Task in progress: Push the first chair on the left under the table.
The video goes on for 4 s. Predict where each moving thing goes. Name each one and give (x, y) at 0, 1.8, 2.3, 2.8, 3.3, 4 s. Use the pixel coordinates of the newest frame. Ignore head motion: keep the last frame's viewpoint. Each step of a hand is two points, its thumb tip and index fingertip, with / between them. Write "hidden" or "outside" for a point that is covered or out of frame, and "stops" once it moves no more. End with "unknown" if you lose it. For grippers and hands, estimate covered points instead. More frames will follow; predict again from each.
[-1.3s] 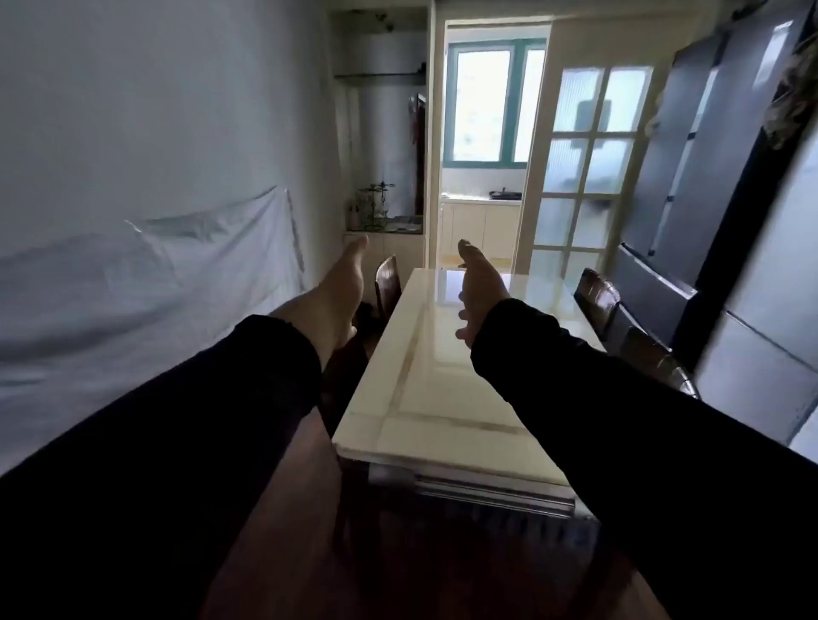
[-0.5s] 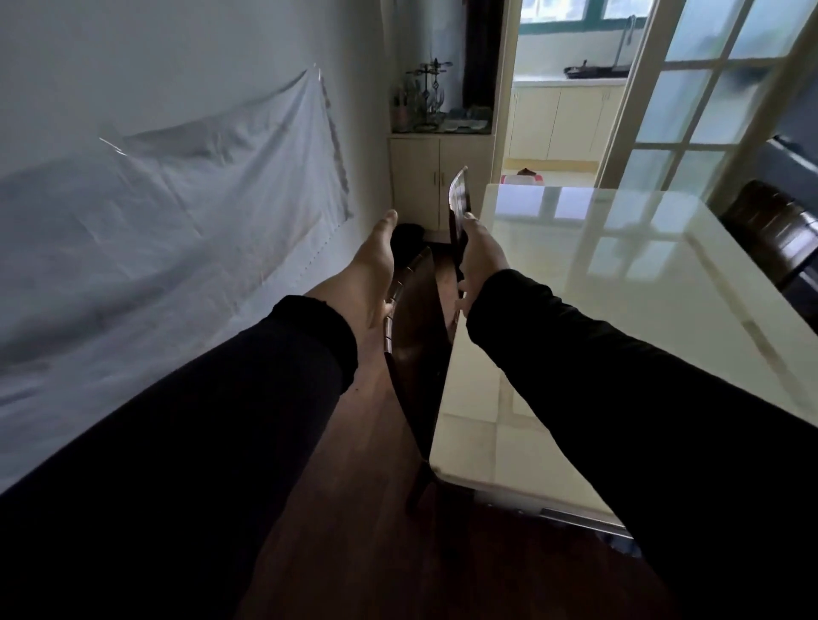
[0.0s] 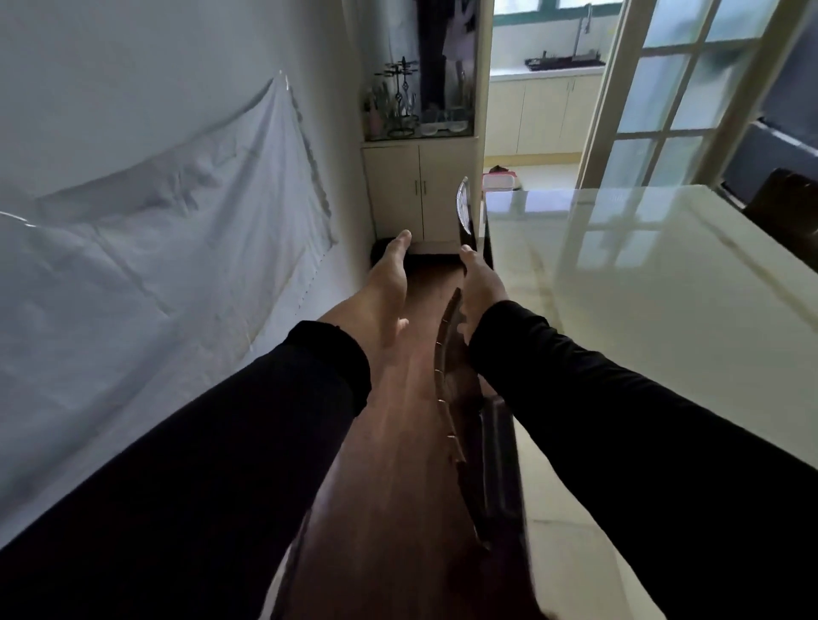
wooden chair with blue cushion: (465, 220) (469, 225) (468, 240) (442, 260) (407, 274) (381, 290)
left hand: (410, 231)/(403, 263) (466, 201)/(463, 211) (459, 221)/(460, 217) (425, 220)/(424, 226) (376, 225)/(376, 224) (326, 226)/(326, 232)
right hand: (458, 246)/(449, 270) (455, 221)/(473, 230) (459, 238)/(457, 241) (414, 236)/(415, 241) (369, 239)/(369, 242) (318, 237)/(319, 245)

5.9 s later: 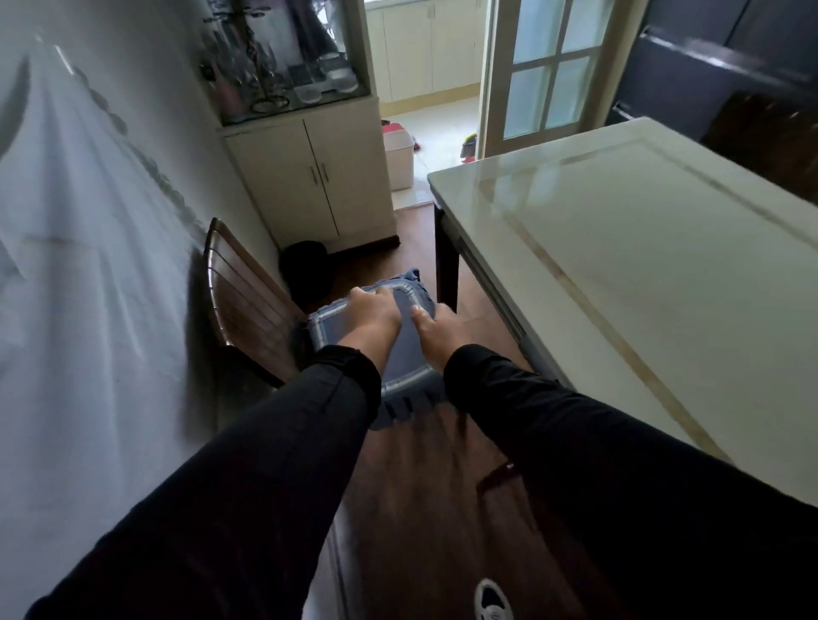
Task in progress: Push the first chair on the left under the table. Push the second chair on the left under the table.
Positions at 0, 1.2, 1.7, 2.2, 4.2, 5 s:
wooden chair with blue cushion: hidden outside (649, 604) (628, 569) outside (388, 492)
left hand: (379, 287)/(366, 299) (649, 568)/(625, 567) (632, 578)/(629, 594) (644, 591)/(626, 591) outside outside
right hand: (414, 305)/(429, 314) (693, 580)/(680, 558) outside outside outside outside

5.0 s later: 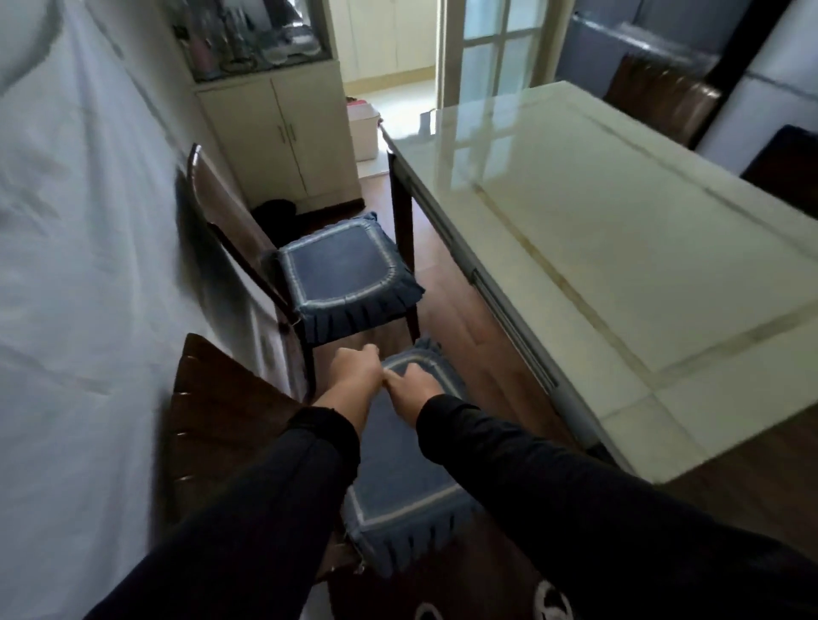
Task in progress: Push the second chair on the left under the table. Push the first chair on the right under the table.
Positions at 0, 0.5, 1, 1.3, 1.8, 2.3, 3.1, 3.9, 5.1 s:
left hand: (370, 351)/(361, 364) (660, 305)/(634, 309) outside/(812, 299) unknown
right hand: (382, 373)/(404, 374) (704, 329)/(695, 340) outside outside outside outside outside outside (728, 50)/(715, 69)

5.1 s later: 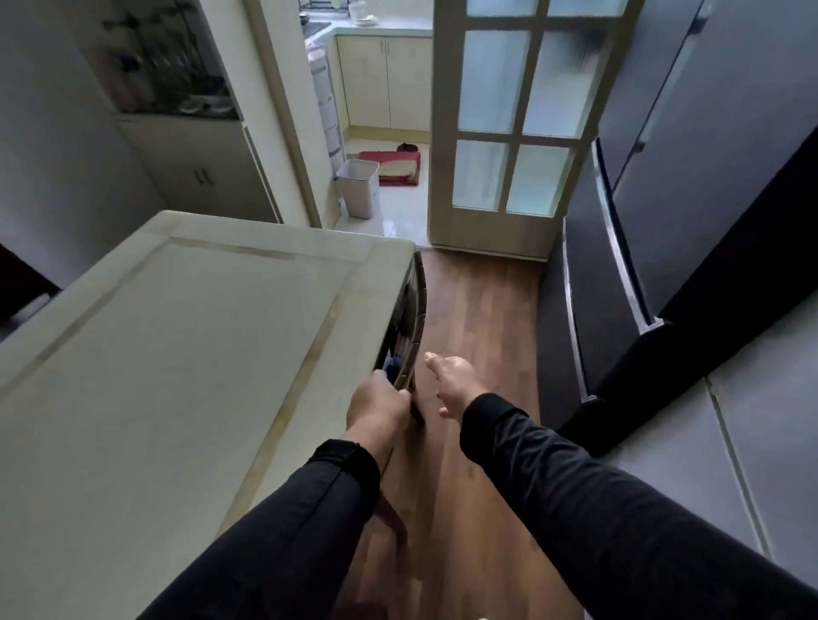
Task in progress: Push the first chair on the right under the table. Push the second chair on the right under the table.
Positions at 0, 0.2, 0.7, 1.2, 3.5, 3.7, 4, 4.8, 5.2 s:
wooden chair with blue cushion: (406, 332) (409, 332) (413, 342) (438, 367) (566, 458) (566, 454) (551, 501) stops
left hand: (405, 390)/(395, 382) (410, 389)/(407, 385) (405, 398)/(404, 396) (462, 420)/(460, 419) unknown
right hand: (425, 350)/(425, 367) (393, 350)/(400, 365) (397, 369)/(406, 374) (452, 381)/(465, 384) (770, 466)/(775, 463) (745, 457)/(761, 449) (641, 503)/(652, 499) outside outside

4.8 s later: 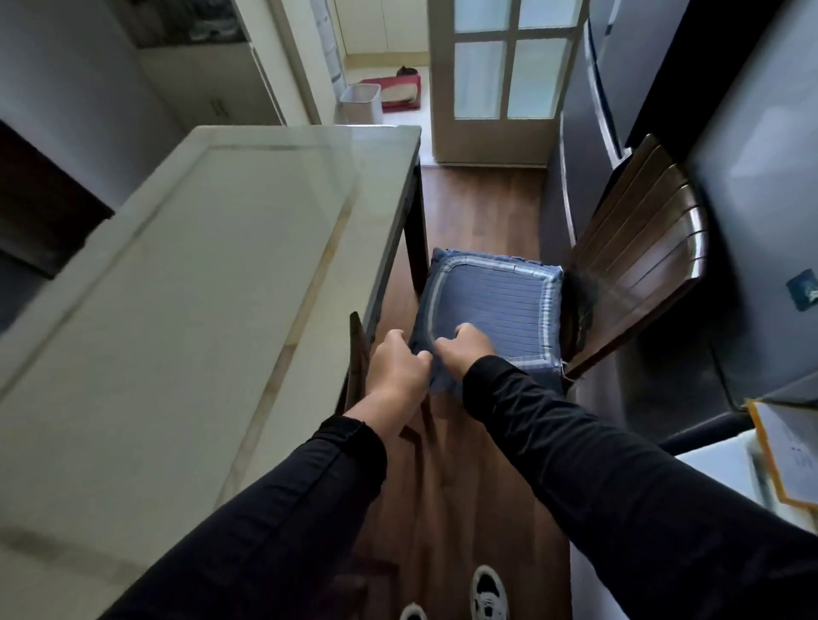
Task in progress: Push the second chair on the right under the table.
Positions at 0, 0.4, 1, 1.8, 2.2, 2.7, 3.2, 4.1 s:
wooden chair with blue cushion: (358, 371) (358, 371) (353, 419) (360, 419) (395, 452) (513, 515) (578, 529) (598, 530)
left hand: (424, 352)/(399, 333) (337, 402)/(326, 370) (325, 474)/(329, 485) (349, 504)/(351, 491) (418, 531)/(422, 520) (629, 612)/(631, 588) outside/(738, 606) (807, 609)/(785, 573)
right hand: (440, 342)/(450, 347) (353, 398)/(371, 399) (325, 456)/(342, 458) (329, 456)/(347, 455) (401, 478)/(413, 479) (599, 535)/(612, 523) (721, 561)/(725, 542) (772, 544)/(781, 526)

